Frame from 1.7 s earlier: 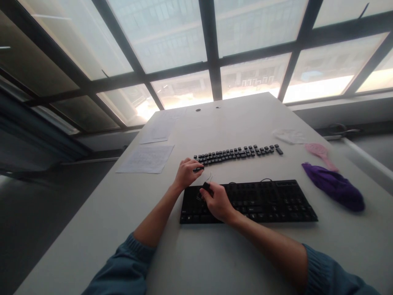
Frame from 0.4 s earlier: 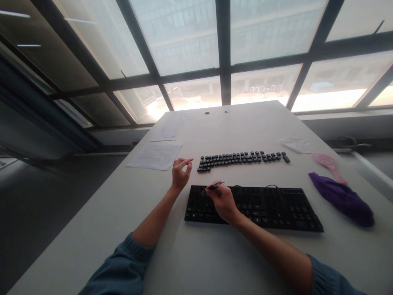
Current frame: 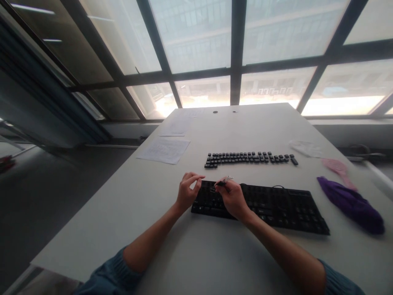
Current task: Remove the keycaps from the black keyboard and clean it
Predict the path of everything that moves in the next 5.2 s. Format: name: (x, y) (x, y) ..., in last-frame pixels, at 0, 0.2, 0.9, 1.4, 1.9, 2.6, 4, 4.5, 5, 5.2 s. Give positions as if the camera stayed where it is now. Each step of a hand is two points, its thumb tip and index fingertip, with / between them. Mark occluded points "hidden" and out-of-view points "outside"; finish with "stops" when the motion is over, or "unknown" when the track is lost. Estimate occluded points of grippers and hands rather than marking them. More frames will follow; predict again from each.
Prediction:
wire keycap puller with black handle: (221, 183) (220, 185) (217, 194) (220, 188) (215, 195) (227, 179) (225, 180) (227, 180) (219, 191) (219, 192)
black keycap: hidden hidden hidden hidden hidden (212, 187) (219, 164) stops
left hand: (200, 179)/(205, 178) (204, 186)/(209, 186) (217, 199)/(214, 200) (214, 197)/(215, 197) (216, 197)/(213, 199) (211, 189)/(212, 188) (219, 167)/(220, 166) (214, 171)/(217, 171) (213, 185)/(218, 186) (214, 196)/(219, 196)
right hand: (217, 186)/(215, 189) (216, 188)/(216, 194) (215, 195)/(214, 203) (216, 192)/(215, 198) (213, 195)/(213, 203) (221, 182)/(221, 188) (221, 184)/(222, 190) (223, 184)/(221, 188) (218, 195)/(217, 200) (219, 195)/(218, 200)

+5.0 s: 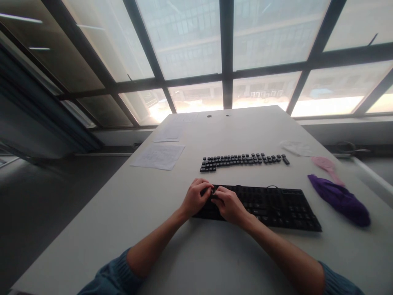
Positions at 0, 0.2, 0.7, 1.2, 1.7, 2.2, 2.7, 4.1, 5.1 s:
wire keycap puller with black handle: (214, 195) (215, 196) (220, 191) (219, 188) (225, 182) (225, 181) (225, 182) (222, 194) (228, 184)
black keycap: hidden hidden hidden hidden (211, 176) (220, 165) (218, 167) stops
left hand: (209, 189)/(214, 190) (210, 200)/(215, 199) (216, 200)/(216, 202) (215, 200)/(215, 192) (212, 179)/(214, 175) (219, 168)/(221, 164) (219, 169)/(219, 169) (220, 208)/(220, 203) (221, 200)/(223, 198)
right hand: (214, 199)/(213, 204) (215, 198)/(214, 204) (217, 196)/(219, 203) (217, 192)/(217, 198) (221, 186)/(220, 191) (221, 186)/(221, 191) (221, 186)/(221, 192) (220, 198)/(219, 203) (224, 188)/(226, 194)

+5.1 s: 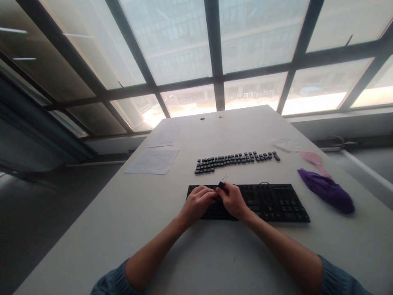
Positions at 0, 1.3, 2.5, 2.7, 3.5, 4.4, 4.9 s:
wire keycap puller with black handle: (222, 184) (225, 181) (223, 186) (218, 192) (220, 192) (225, 185) (229, 180)
black keycap: (216, 195) (217, 170) stops
left hand: (215, 201)/(217, 199) (215, 165)/(214, 165) (212, 187)/(213, 193) (212, 188)/(213, 194) (216, 202)/(219, 198) (218, 197)/(219, 193) (215, 189)/(217, 186)
right hand: (218, 189)/(220, 195) (220, 184)/(220, 188) (220, 190)/(219, 195) (217, 196)/(216, 200) (219, 196)/(218, 200) (221, 190)/(222, 195) (224, 184)/(223, 189)

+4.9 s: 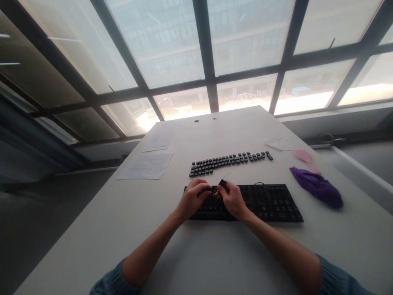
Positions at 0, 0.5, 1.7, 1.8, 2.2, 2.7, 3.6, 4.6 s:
wire keycap puller with black handle: (223, 182) (221, 183) (225, 183) (224, 184) (217, 196) (219, 195) (222, 192) (211, 197)
black keycap: (211, 189) (215, 167) stops
left hand: (210, 191)/(211, 188) (216, 170)/(217, 169) (209, 193)/(211, 197) (209, 194)/(210, 198) (209, 195)/(211, 199) (219, 207)/(218, 205) (216, 200)/(218, 194) (219, 200)/(220, 197)
right hand: (218, 186)/(218, 191) (218, 187)/(218, 193) (219, 187)/(218, 190) (219, 188)/(219, 193) (216, 199)/(217, 204) (218, 200)/(220, 206) (220, 195)/(219, 200) (220, 198)/(212, 195)

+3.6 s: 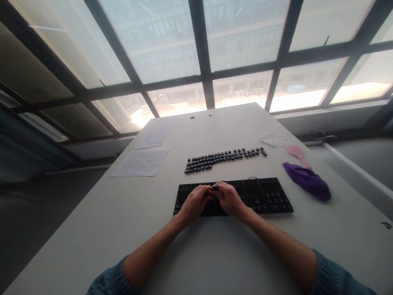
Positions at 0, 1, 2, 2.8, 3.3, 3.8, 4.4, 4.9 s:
wire keycap puller with black handle: (216, 188) (205, 192) (219, 179) (220, 179) (219, 178) (227, 175) (216, 192) (219, 189)
black keycap: hidden hidden (213, 193) (215, 162) stops
left hand: (210, 196)/(212, 190) (213, 195)/(214, 193) (211, 196)/(212, 189) (216, 163)/(216, 162) (216, 165)/(216, 164) (206, 181)/(209, 180) (208, 190)/(212, 190) (218, 201)/(217, 197)
right hand: (214, 191)/(212, 196) (214, 194)/(206, 191) (215, 186)/(216, 189) (216, 185)/(217, 189) (216, 184)/(217, 189) (221, 178)/(220, 180) (216, 197)/(216, 200) (218, 193)/(219, 197)

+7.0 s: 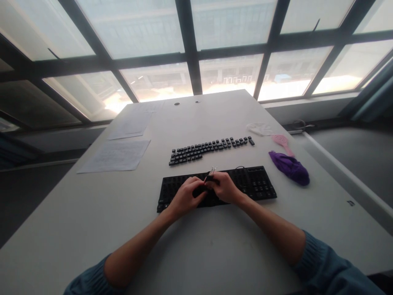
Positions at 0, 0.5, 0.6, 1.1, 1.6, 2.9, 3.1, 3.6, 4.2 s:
wire keycap puller with black handle: (210, 176) (205, 183) (204, 185) (207, 182) (208, 178) (213, 169) (212, 170) (216, 168) (208, 182)
black keycap: hidden hidden hidden hidden (203, 187) (204, 153) stops
left hand: (204, 192)/(207, 188) (205, 193)/(206, 189) (205, 193)/(205, 189) (205, 193)/(205, 191) (205, 190)/(205, 186) (204, 155)/(204, 153) (205, 156)/(205, 153) (198, 169)/(201, 169) (202, 180)/(206, 181)
right hand: (207, 184)/(207, 187) (205, 186)/(206, 192) (205, 188)/(204, 193) (206, 187)/(209, 192) (205, 184)/(204, 188) (210, 175)/(211, 180) (209, 176)/(211, 181) (212, 171)/(209, 172) (208, 185)/(208, 191)

